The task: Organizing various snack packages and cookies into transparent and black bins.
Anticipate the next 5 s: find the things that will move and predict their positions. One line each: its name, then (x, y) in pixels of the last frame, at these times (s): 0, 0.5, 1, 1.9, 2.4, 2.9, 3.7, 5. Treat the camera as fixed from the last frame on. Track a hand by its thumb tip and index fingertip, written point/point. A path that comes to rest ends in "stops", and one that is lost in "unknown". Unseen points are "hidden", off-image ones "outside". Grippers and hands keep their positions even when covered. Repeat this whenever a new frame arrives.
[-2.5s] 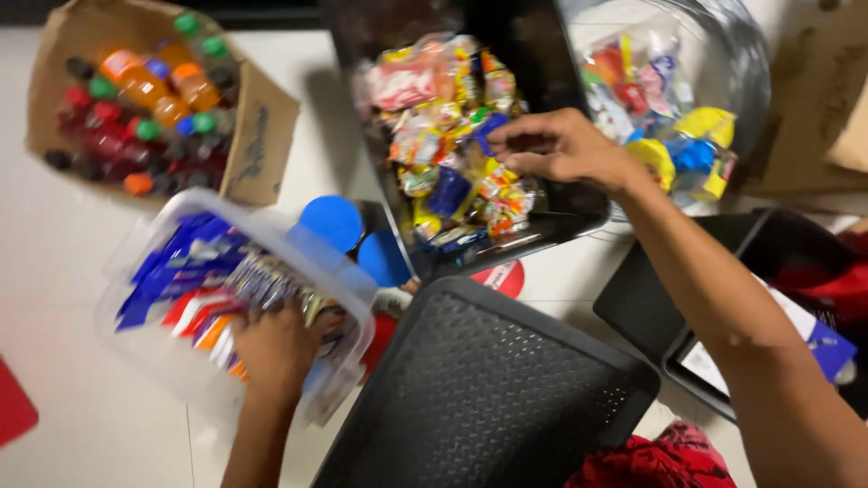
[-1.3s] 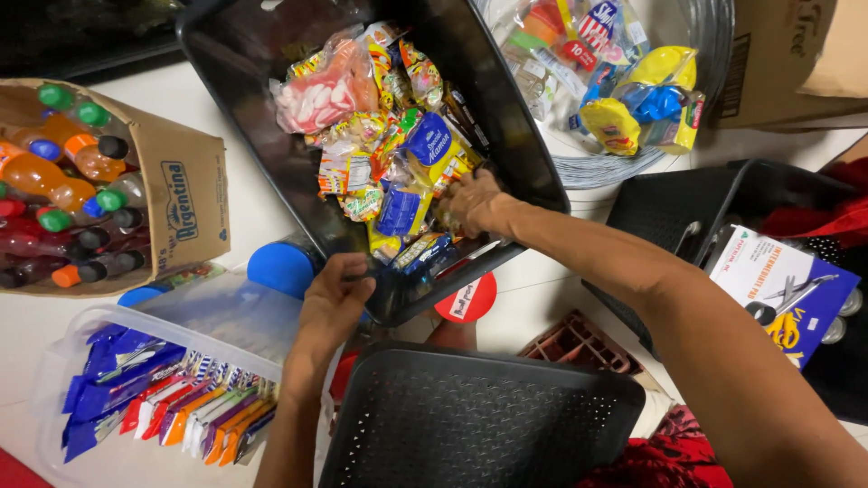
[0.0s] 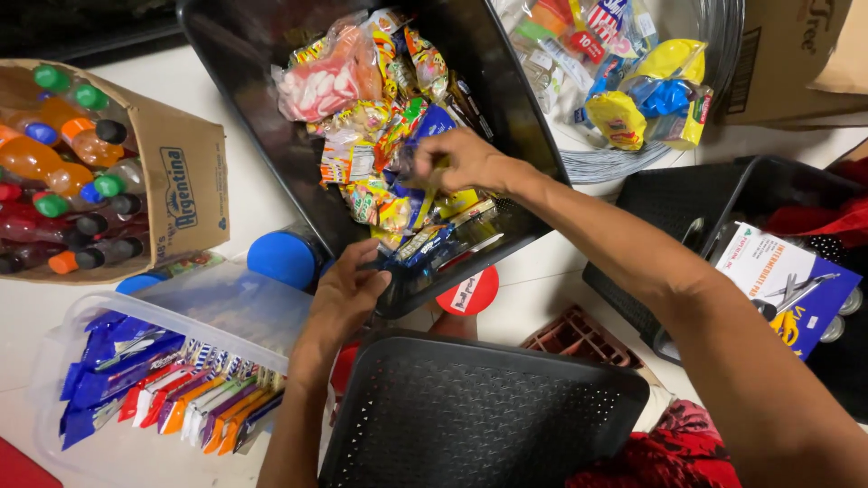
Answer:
beige cracker packet: hidden hidden hidden (357, 233) (367, 239) (369, 244) (364, 243) (372, 241)
blue and yellow mamon cake packet: (433, 137) (441, 145) (441, 145) (439, 162) (456, 178) (462, 203) stops
left hand: (386, 276)/(376, 243) (390, 278)/(383, 243) (393, 279)/(384, 243) (360, 247)/(360, 227) (372, 252)/(369, 228) (373, 255)/(370, 232) (369, 253)/(367, 231) (377, 254)/(373, 231)
right hand: (434, 190)/(420, 177) (454, 231)/(455, 222) (457, 213)/(450, 209) (421, 151)/(429, 114) (443, 189)/(460, 180) (430, 177)/(411, 144) (454, 163)/(437, 129) (437, 120)/(444, 104)

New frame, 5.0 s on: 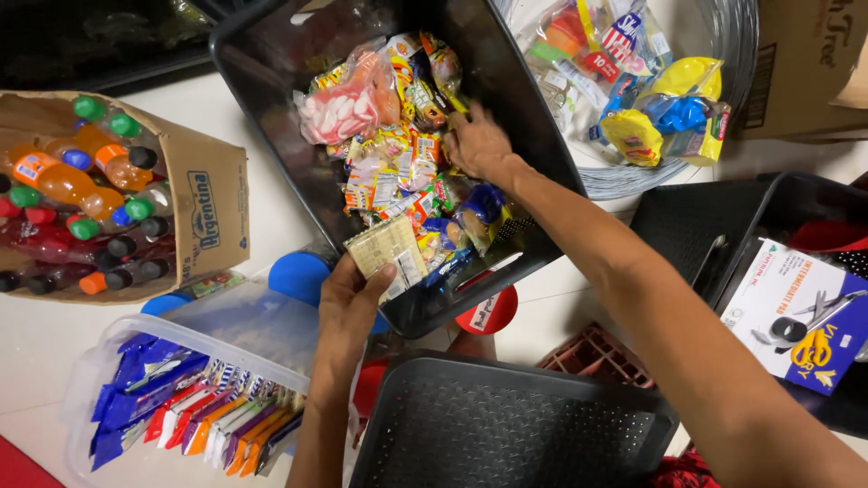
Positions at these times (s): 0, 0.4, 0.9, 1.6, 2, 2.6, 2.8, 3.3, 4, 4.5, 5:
beige cracker packet: (387, 255) (388, 257) (385, 254) (380, 252) (364, 260) outside outside (235, 480) (278, 415) (281, 403) (247, 479)
yellow Bingo cookie pack: (456, 103) (446, 100) (447, 101) (441, 73) (436, 130) (340, 222) (275, 305) (186, 441) outside outside outside
left hand: (391, 268)/(388, 245) (392, 268)/(387, 247) (389, 266)/(385, 247) (384, 265)/(374, 238) (366, 268)/(350, 240) (97, 444)/(76, 408) outside (255, 459)/(229, 444) (300, 427)/(300, 413) (303, 415)/(303, 408) (209, 481)/(206, 474)
right hand: (449, 135)/(455, 120) (425, 150)/(448, 127) (426, 156)/(429, 124) (469, 85)/(463, 60) (465, 116)/(465, 84) (373, 207)/(366, 159) (302, 286)/(286, 248) (201, 422)/(166, 409) outside outside outside

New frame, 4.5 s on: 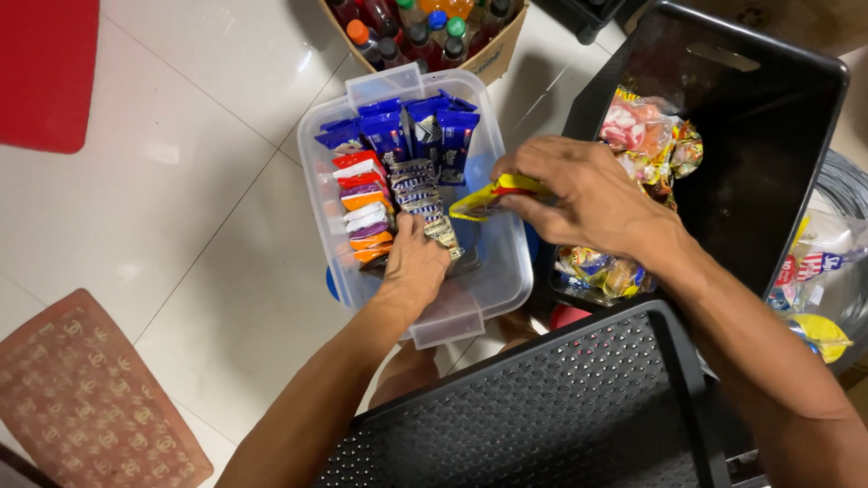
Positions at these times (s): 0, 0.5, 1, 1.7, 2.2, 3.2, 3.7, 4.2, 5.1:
beige cracker packet: (442, 241) (428, 261) (428, 261) (428, 261) (428, 261) (428, 261) hidden hidden hidden
yellow Bingo cookie pack: (495, 197) (451, 213) (394, 288) (387, 294) (383, 298) (423, 267) stops
left hand: (429, 265)/(427, 260) (386, 230)/(387, 223) (368, 279)/(365, 263) (383, 270)/(369, 259) (366, 272)/(369, 267) (409, 275)/(409, 265) (547, 251)/(543, 238) (632, 278)/(645, 262) (615, 287)/(629, 268)
right hand: (508, 205)/(500, 182) (463, 221)/(448, 197) (443, 293)/(409, 277) (422, 303)/(381, 289) (416, 298)/(400, 300) (489, 246)/(469, 227) (766, 203)/(757, 182) (691, 246)/(696, 230) (649, 238)/(670, 231)

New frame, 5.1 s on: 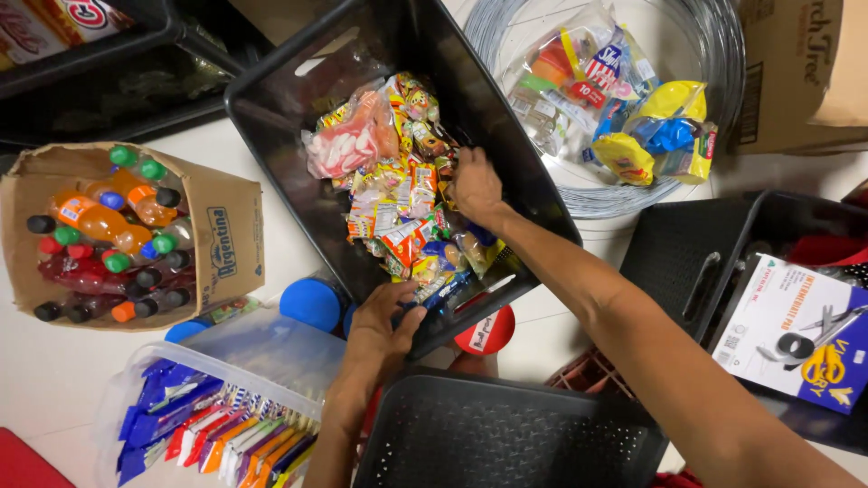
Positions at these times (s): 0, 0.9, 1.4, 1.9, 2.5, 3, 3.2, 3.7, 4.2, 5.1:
purple Choco Mucho bar: hidden (457, 145) (373, 218) (371, 278) (379, 278) (374, 284) (369, 282) (349, 288) stops
Rebisco Choco cracker packet: hidden hidden hidden hidden hidden (449, 140) (448, 132) (395, 219) (391, 255) (383, 260)
left hand: (421, 311)/(416, 284) (422, 310)/(417, 285) (370, 273)/(383, 267) (379, 277)/(385, 259) (380, 276)/(387, 260) (378, 280)/(385, 262) (375, 279)/(380, 264) (360, 285)/(363, 272) (356, 294)/(352, 284) (349, 296)/(340, 283)
right hand: (452, 185)/(460, 160) (457, 179)/(458, 176) (417, 275)/(414, 269) (437, 180)/(438, 165) (438, 161)/(447, 153) (459, 141)/(455, 147) (456, 142)/(458, 132) (412, 225)/(410, 209) (401, 268)/(397, 256) (396, 268)/(393, 254)

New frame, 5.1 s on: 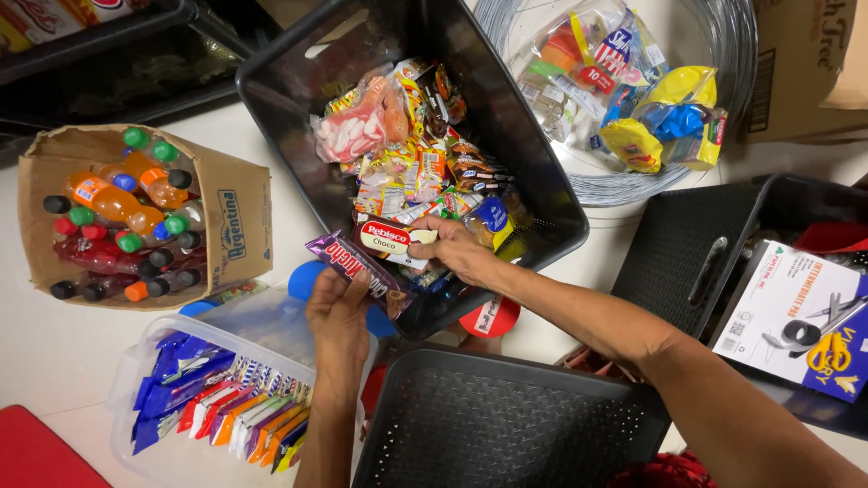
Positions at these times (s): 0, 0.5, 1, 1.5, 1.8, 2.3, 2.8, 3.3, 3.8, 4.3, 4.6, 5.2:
purple Choco Mucho bar: (359, 272) (364, 278) (364, 273) (303, 269) (166, 337) (147, 435) (195, 422) (179, 475) outside outside outside outside
Rebisco Choco cracker packet: (396, 241) (395, 244) (409, 231) (410, 224) (390, 231) (371, 251) (332, 298) (240, 459) (285, 447) (320, 416) (322, 414) (331, 406)
left hand: (362, 275)/(353, 262) (368, 278)/(318, 243) (359, 269)/(331, 241) (292, 273)/(234, 240) (114, 339)/(61, 313) (146, 443)/(103, 426) (203, 422)/(169, 406) (176, 474)/(144, 457) outside outside outside outside
right hand: (409, 249)/(405, 235) (409, 256)/(404, 236) (418, 240)/(414, 225) (416, 227)/(414, 214) (398, 238)/(392, 230) (381, 259)/(377, 248) (335, 301)/(325, 285) (230, 459)/(213, 449) (297, 438)/(283, 445) (332, 409)/(323, 420) (329, 415)/(330, 419) (341, 400)/(333, 402)

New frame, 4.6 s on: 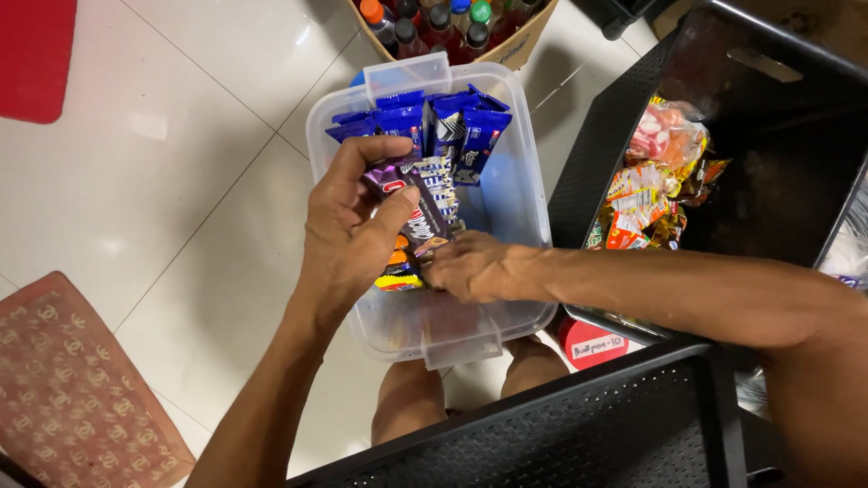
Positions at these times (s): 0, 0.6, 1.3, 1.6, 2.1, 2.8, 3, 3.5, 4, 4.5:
purple Choco Mucho bar: (410, 210) (408, 203) (446, 193) (477, 185) (501, 176) hidden hidden hidden hidden hidden
Rebisco Choco cracker packet: (429, 272) (435, 274) (455, 267) (455, 267) (455, 267) (455, 267) (455, 267) (455, 267) hidden hidden
left hand: (414, 195)/(409, 151) (408, 190)/(399, 143) (444, 185)/(434, 140) (476, 186)/(472, 140) (498, 187)/(509, 158) (486, 177)/(487, 163) (485, 179)/(481, 162) (530, 157)/(529, 170) (668, 234)/(663, 229) (650, 272)/(663, 250)
right hand: (448, 284)/(437, 285) (460, 284)/(448, 277) (544, 249)/(532, 235) (580, 216)/(570, 209) (571, 210)/(569, 202) (605, 226)/(601, 218) (617, 240)/(613, 231) (678, 267)/(669, 267) (638, 306)/(641, 297) (726, 271)/(727, 262)

